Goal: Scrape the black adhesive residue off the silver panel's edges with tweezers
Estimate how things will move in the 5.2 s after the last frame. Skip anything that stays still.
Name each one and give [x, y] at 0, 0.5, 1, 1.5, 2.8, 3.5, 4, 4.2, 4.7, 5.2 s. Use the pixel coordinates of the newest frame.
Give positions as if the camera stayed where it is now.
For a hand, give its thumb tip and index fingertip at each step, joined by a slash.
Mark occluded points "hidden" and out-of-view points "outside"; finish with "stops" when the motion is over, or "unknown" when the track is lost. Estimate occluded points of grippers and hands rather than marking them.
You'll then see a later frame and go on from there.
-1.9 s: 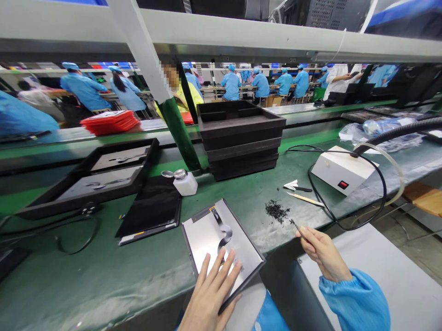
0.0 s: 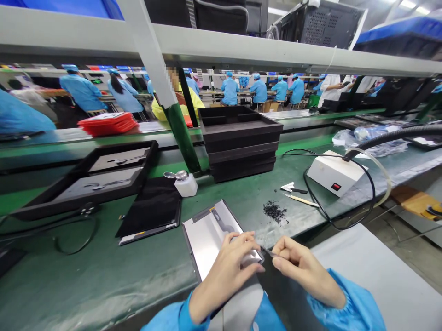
metal tweezers: [272, 254] [263, 264] [261, 258] [262, 270] [266, 271] [276, 259] [280, 250] [281, 247] [280, 248] [282, 229]
left hand: [259, 261]/[260, 256] [255, 248]/[257, 255] [251, 260]/[256, 271] [245, 258]/[249, 266] [247, 279]/[249, 256] [242, 276]/[249, 257] [242, 277]/[249, 257] [242, 276]/[248, 257] [234, 281]/[245, 264] [277, 230]/[280, 227]
right hand: [272, 256]/[275, 263] [267, 261]/[268, 279] [263, 270]/[266, 286] [266, 267]/[266, 280] [270, 264]/[266, 283] [278, 253]/[275, 271] [283, 245]/[281, 262] [283, 241]/[281, 257] [281, 242]/[278, 257] [276, 234]/[279, 232]

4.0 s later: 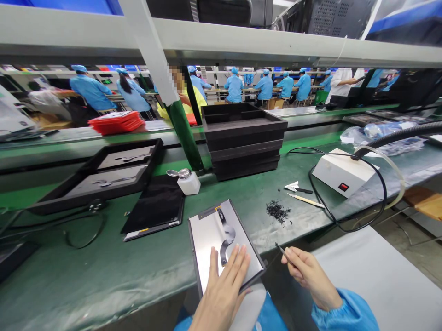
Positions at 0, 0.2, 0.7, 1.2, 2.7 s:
metal tweezers: [283, 252] [284, 249] [283, 250] [286, 230] [277, 204]
pale wooden scraper stick: [306, 200] [306, 200] [306, 200] [306, 200] [258, 191]
left hand: [244, 277]/[251, 257] [244, 277]/[250, 257] [236, 281]/[247, 264] [279, 231]/[283, 228] [264, 197]/[268, 199]
right hand: [286, 247]/[284, 264] [286, 243]/[284, 259] [284, 244]/[281, 258] [279, 235]/[282, 233] [281, 205]/[274, 206]

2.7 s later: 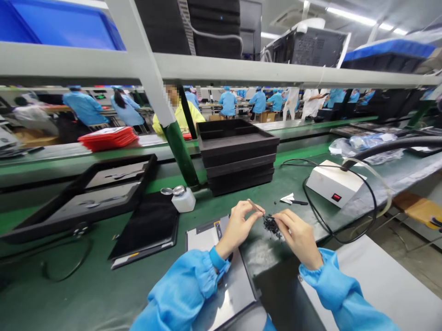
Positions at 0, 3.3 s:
metal tweezers: [274, 219] [296, 269]
pale wooden scraper stick: [255, 206] [304, 218]
left hand: [260, 213]/[264, 215] [215, 325]/[225, 313]
right hand: [278, 220]/[271, 222] [293, 272]/[292, 290]

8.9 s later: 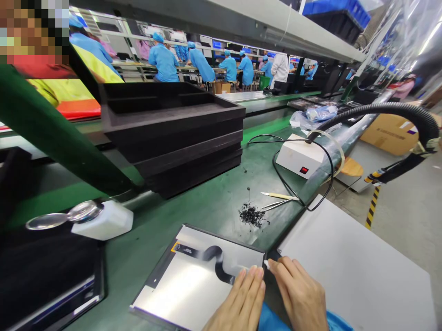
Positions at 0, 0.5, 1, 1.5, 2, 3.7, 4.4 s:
silver display panel with ribbon cable: [200, 285] [202, 285] [200, 286] [200, 286] [200, 286] [192, 296] [193, 300]
metal tweezers: [276, 204] [276, 204] [276, 204] [276, 204] [276, 204] [268, 208] [280, 266]
small white wiping cloth: [267, 264] [267, 268] [267, 264] [267, 262] [268, 263] [268, 184] [268, 184]
left hand: [255, 309]/[263, 285] [252, 306]/[263, 285] [252, 306]/[262, 284] [251, 306]/[262, 283] [250, 305]/[262, 283] outside/[238, 301] [228, 321]/[247, 287]
right hand: [279, 272]/[269, 266] [278, 272]/[268, 266] [278, 272]/[267, 266] [277, 271]/[268, 269] [277, 268]/[268, 270] [271, 197]/[269, 196] [287, 271]/[278, 264]

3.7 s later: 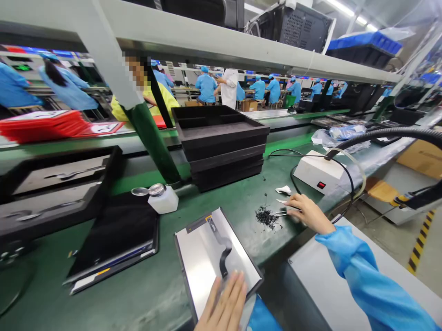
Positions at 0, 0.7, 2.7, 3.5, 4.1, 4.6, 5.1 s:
metal tweezers: [282, 213] [287, 260] [272, 300] [271, 303] [273, 305] [275, 300] [272, 294]
left hand: [238, 307]/[247, 285] [238, 298]/[256, 274] [261, 295]/[272, 290] [265, 288]/[268, 288] [266, 287]/[267, 287] [268, 286]/[270, 283] [267, 283]/[269, 283]
right hand: [286, 204]/[283, 203] [293, 266]/[285, 261] [274, 298]/[283, 321] [276, 300]/[275, 322] [279, 296]/[279, 328] [279, 295]/[276, 319] [278, 291]/[276, 314]

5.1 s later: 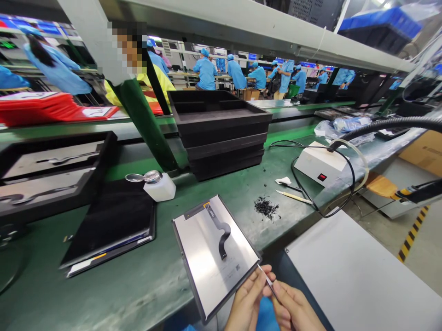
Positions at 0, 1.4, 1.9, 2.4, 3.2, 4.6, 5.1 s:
metal tweezers: [268, 281] [268, 284] [271, 290] [272, 295] [275, 294] [270, 285] [271, 281]
left hand: [263, 272]/[266, 271] [239, 278]/[247, 283] [241, 278]/[246, 281] unknown
right hand: [275, 280]/[271, 300] [270, 284]/[273, 304] [274, 280]/[271, 302] [273, 280]/[266, 301] [277, 285]/[280, 310] [275, 283]/[269, 300] [275, 276]/[268, 294]

